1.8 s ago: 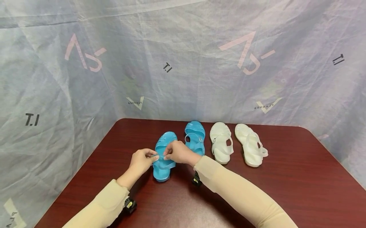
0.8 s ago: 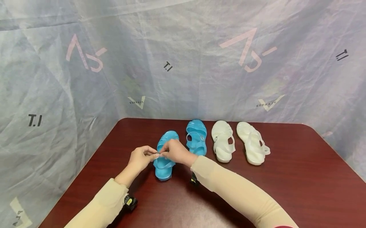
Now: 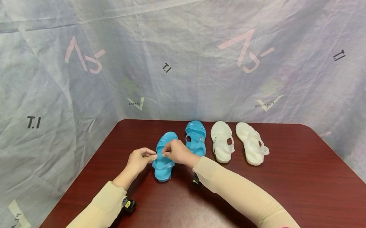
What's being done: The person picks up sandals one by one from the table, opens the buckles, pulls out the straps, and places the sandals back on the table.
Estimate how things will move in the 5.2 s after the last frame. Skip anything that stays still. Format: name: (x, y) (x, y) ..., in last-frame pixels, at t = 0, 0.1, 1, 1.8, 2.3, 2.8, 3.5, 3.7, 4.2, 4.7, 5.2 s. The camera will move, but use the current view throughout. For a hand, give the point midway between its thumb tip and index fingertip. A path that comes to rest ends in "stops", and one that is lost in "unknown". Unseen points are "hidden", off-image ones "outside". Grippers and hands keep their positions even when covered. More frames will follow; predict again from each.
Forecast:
left hand: (156, 155) (156, 155) (156, 156) (154, 156) (154, 156) (156, 159) (157, 165) (157, 166) (158, 166) (159, 163) (160, 160)
right hand: (163, 155) (163, 155) (167, 155) (174, 155) (174, 142) (175, 150) (171, 165) (170, 165) (169, 165) (171, 164) (172, 160)

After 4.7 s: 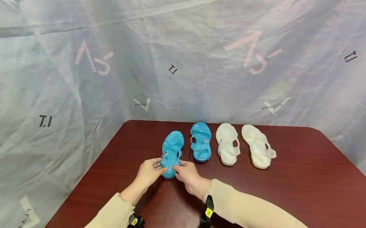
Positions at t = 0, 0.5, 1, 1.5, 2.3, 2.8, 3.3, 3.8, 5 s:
blue plastic sandal: (172, 154) (172, 151) (173, 149) (173, 148) (175, 144) (175, 142) stops
left hand: (164, 164) (165, 161) (166, 157) (167, 155) (169, 151) (169, 149) stops
right hand: (176, 164) (176, 161) (177, 158) (178, 155) (179, 152) (180, 150) (181, 149) stops

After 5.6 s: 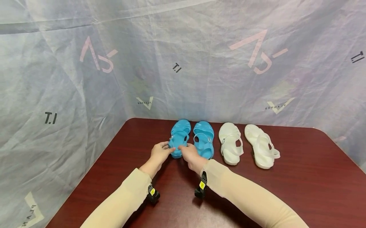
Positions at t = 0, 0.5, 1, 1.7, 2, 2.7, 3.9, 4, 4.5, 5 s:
left hand: (171, 145) (175, 139) (184, 137) (194, 139) (196, 142) (200, 145) (199, 147) (199, 147) (199, 149) (199, 151)
right hand: (183, 146) (186, 140) (193, 135) (209, 132) (212, 139) (210, 143) (211, 146) (211, 146) stops

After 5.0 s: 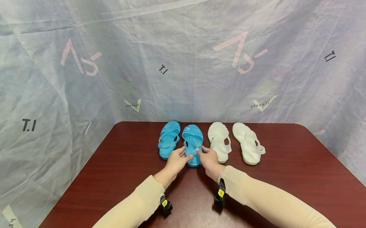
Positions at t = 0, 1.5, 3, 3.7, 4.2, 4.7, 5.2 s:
blue plastic sandal: (193, 146) (193, 150) (194, 157) (194, 160) (194, 163) (195, 165) (195, 166)
left hand: (189, 151) (189, 156) (191, 164) (191, 169) (191, 171) (191, 175) (190, 176)
right hand: (200, 149) (201, 153) (202, 161) (203, 164) (203, 167) (203, 169) (203, 171)

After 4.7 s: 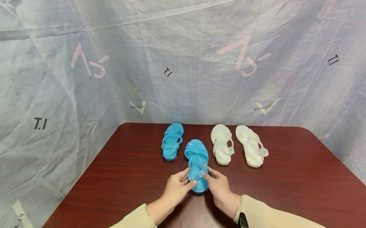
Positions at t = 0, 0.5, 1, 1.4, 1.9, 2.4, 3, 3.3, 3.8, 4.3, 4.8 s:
left hand: (194, 175) (193, 176) (193, 169) (201, 160) (208, 164) (207, 167) stops

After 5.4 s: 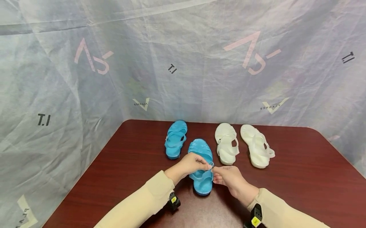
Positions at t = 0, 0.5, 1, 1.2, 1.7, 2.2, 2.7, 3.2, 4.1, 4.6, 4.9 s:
right hand: (213, 172) (213, 172) (213, 171) (213, 173) (213, 174) (213, 173) (214, 166) (213, 162) (214, 162) (214, 156) (219, 153)

